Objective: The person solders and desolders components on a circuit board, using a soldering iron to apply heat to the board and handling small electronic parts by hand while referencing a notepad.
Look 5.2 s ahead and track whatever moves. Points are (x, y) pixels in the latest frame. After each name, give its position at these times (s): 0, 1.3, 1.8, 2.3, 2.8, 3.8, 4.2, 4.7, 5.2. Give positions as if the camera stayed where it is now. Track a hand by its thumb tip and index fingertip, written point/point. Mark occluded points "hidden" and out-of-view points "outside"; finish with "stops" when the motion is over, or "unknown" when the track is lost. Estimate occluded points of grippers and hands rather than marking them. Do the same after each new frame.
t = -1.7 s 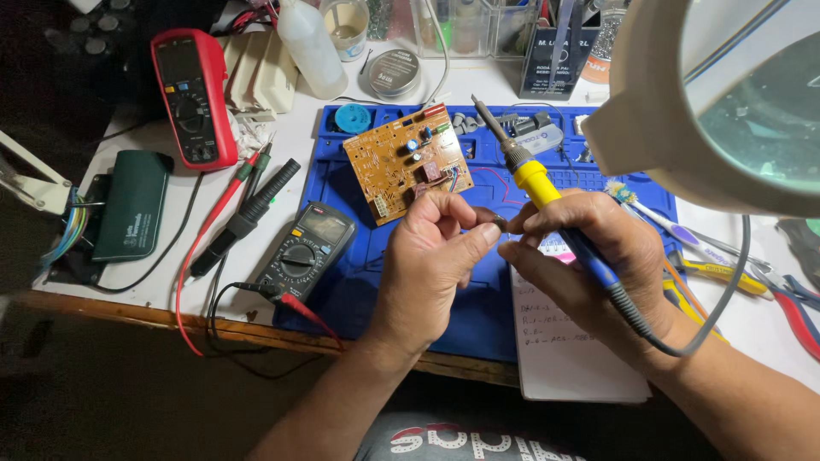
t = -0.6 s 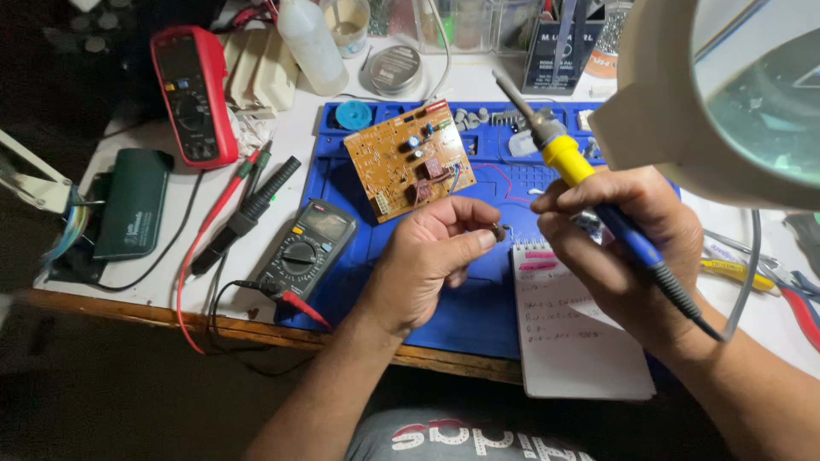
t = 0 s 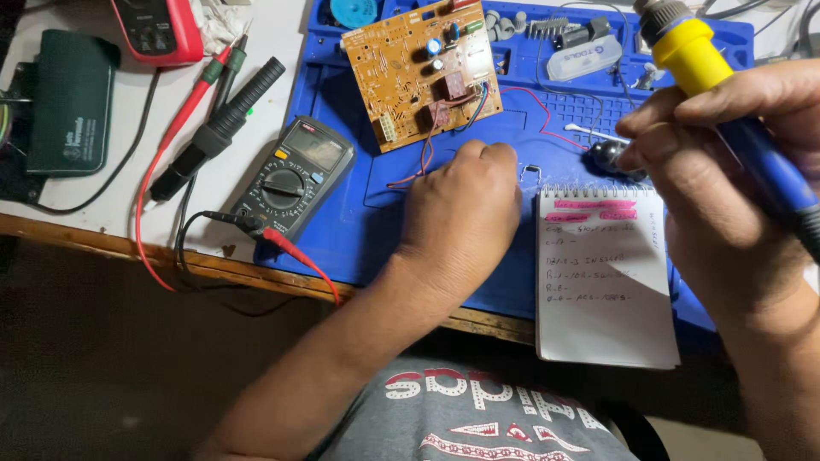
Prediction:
yellow and blue soldering iron: (709, 82) (694, 126) (728, 145) (660, 204) (631, 206) (631, 184) (634, 183) (633, 180) (631, 188)
orange and green circuit board: (423, 73) (444, 73) (440, 165) (436, 198) stops
left hand: (493, 180)/(495, 177) (372, 47)/(387, 42) (379, 180)/(396, 191) (380, 241)/(386, 264) (383, 240)/(387, 263) (384, 242)/(391, 260) (399, 248)/(398, 257) stops
right hand: (660, 131)/(704, 106) (753, 130)/(708, 124) (739, 123)/(665, 171) (690, 168)/(688, 192) (679, 179)/(650, 195) (677, 146)/(656, 167) (677, 142)/(655, 166) (673, 140)/(641, 166) (670, 153)/(648, 176)

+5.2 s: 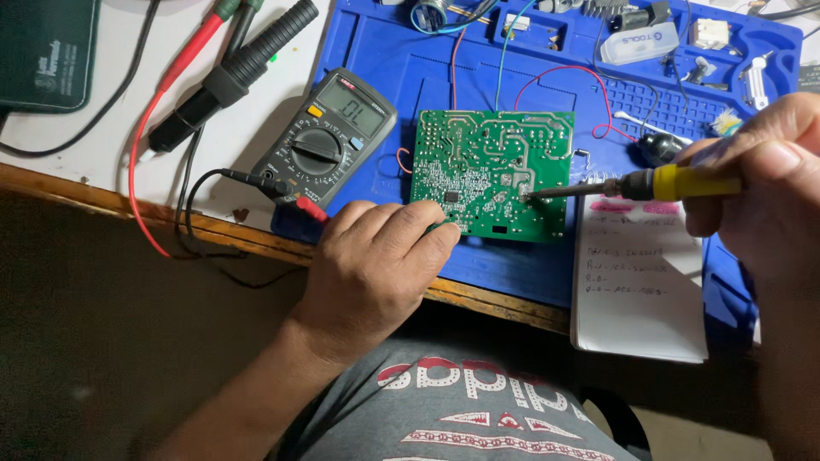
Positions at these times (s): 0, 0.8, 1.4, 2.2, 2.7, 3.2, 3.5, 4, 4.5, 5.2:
yellow and blue soldering iron: (698, 182) (707, 179) (699, 181) (730, 206) (683, 253) (674, 251) (673, 251) (672, 253) (694, 210) (696, 209)
orange and green circuit board: (492, 175) (493, 174) (494, 175) (488, 174) (484, 170) (478, 167) stops
right hand: (752, 149)/(717, 171) (768, 142)/(719, 167) (765, 148)/(719, 163) (808, 198)/(762, 192) (736, 257)/(700, 252) (725, 264)/(693, 249) (725, 264)/(693, 253) (720, 268)/(691, 249) (736, 206)/(707, 201) (749, 207)/(714, 202)

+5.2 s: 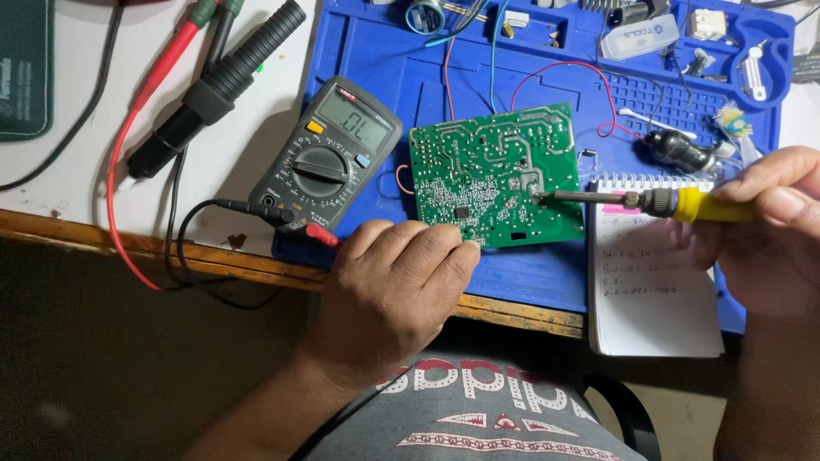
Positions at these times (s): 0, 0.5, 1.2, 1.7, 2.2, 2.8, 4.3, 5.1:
yellow and blue soldering iron: (715, 206) (711, 208) (711, 216) (705, 219) (710, 218) (705, 217) stops
right hand: (770, 203)/(733, 198) (761, 199)/(728, 198) (767, 209)/(724, 205) (757, 218)/(720, 210) (761, 216)/(724, 208) (758, 221)/(718, 206) stops

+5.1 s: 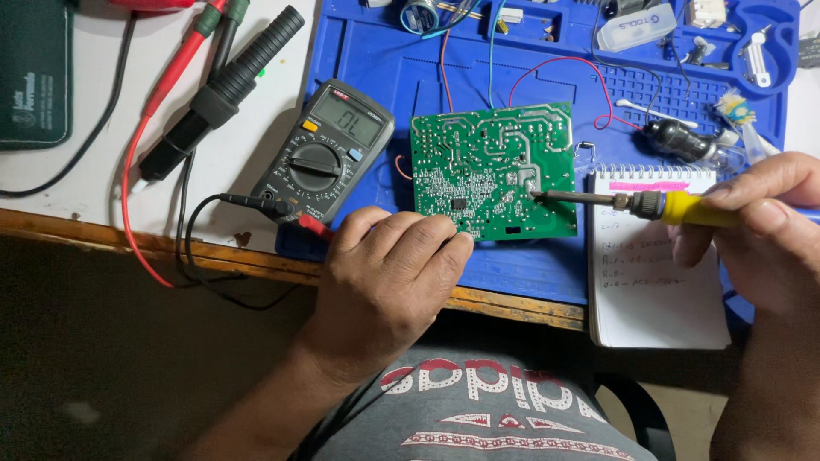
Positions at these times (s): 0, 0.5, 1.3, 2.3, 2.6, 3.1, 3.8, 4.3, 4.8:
yellow and blue soldering iron: (701, 210) (709, 206) (705, 209) (703, 211) outside (722, 138) (658, 75) (611, 103) (704, 169)
orange and green circuit board: (493, 173) (494, 173) (494, 173) (495, 170) (497, 149) (523, 58) (520, 67) (511, 101) (511, 50)
left hand: (461, 235)/(467, 241) (463, 237)/(468, 240) (462, 232)/(467, 246) (465, 235)/(469, 231) (434, 158)/(467, 171) (450, 55)/(474, 24) (457, 98)/(472, 74) (462, 140)/(473, 112) (463, 41)/(456, 30)
right hand: (757, 213)/(719, 200) (770, 201)/(726, 194) (761, 206)/(718, 200) (761, 214)/(721, 201) outside/(805, 213) (771, 155)/(753, 127) (689, 35)/(662, 62) (604, 27)/(613, 101) (750, 184)/(715, 154)

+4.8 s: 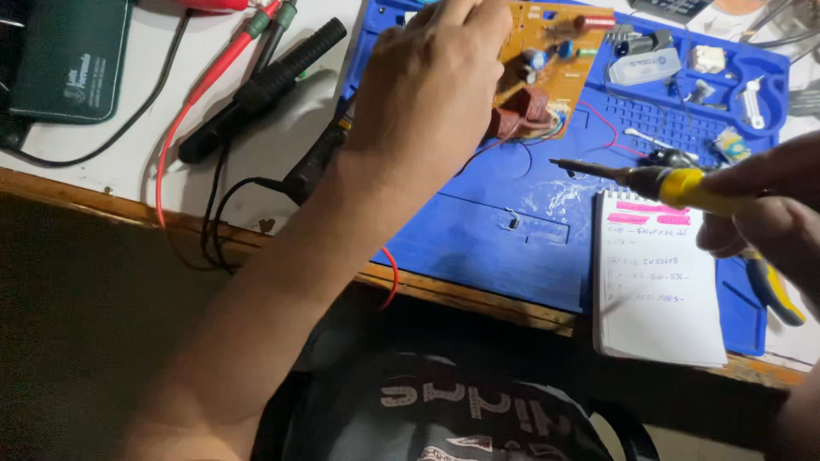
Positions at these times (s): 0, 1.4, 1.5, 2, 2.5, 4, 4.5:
yellow and blue soldering iron: (702, 191) (769, 109) (765, 109) (756, 108) (744, 106) (730, 108) (743, 103)
small black electronic component: (514, 222) (706, 150) (708, 155) (682, 151) (675, 156) (646, 155) (638, 154)
left hand: (489, 59)/(486, 46) (719, 160)/(703, 143) (725, 148)/(695, 139) (696, 164)/(695, 151) (695, 172)/(697, 160) (673, 173)/(679, 194) (672, 175)/(671, 193)
right hand: (744, 205)/(712, 179) (719, 162)/(754, 122) (723, 169)/(757, 126) (715, 169)/(754, 117) (714, 159)/(727, 123) (710, 168)/(713, 123) (721, 166)/(714, 132)

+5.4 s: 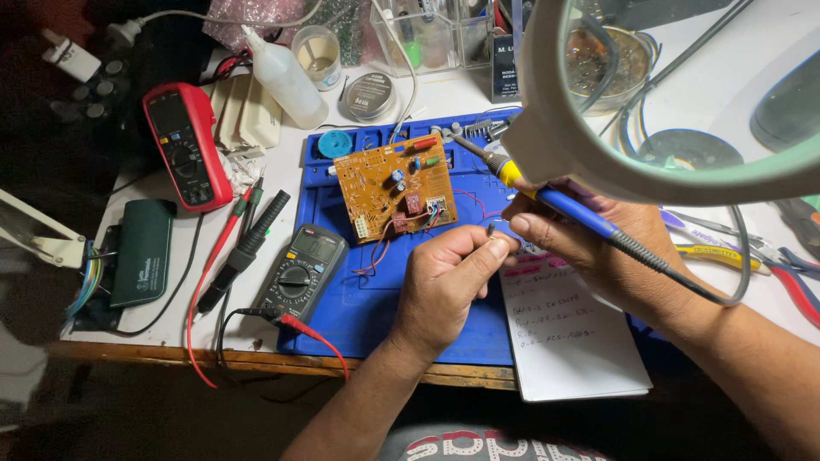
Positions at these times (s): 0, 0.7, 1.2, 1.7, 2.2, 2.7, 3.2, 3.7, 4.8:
small black electronic component: (492, 229) (502, 240) (507, 242) (507, 245) (507, 242) (501, 240) (490, 236) (485, 232) (478, 227)
left hand: (502, 243)/(517, 253) (509, 247)/(504, 260) (507, 251)/(498, 266) (508, 253)/(504, 260) (509, 254)/(505, 249) (496, 246)/(499, 252) (477, 233)/(489, 240) stops

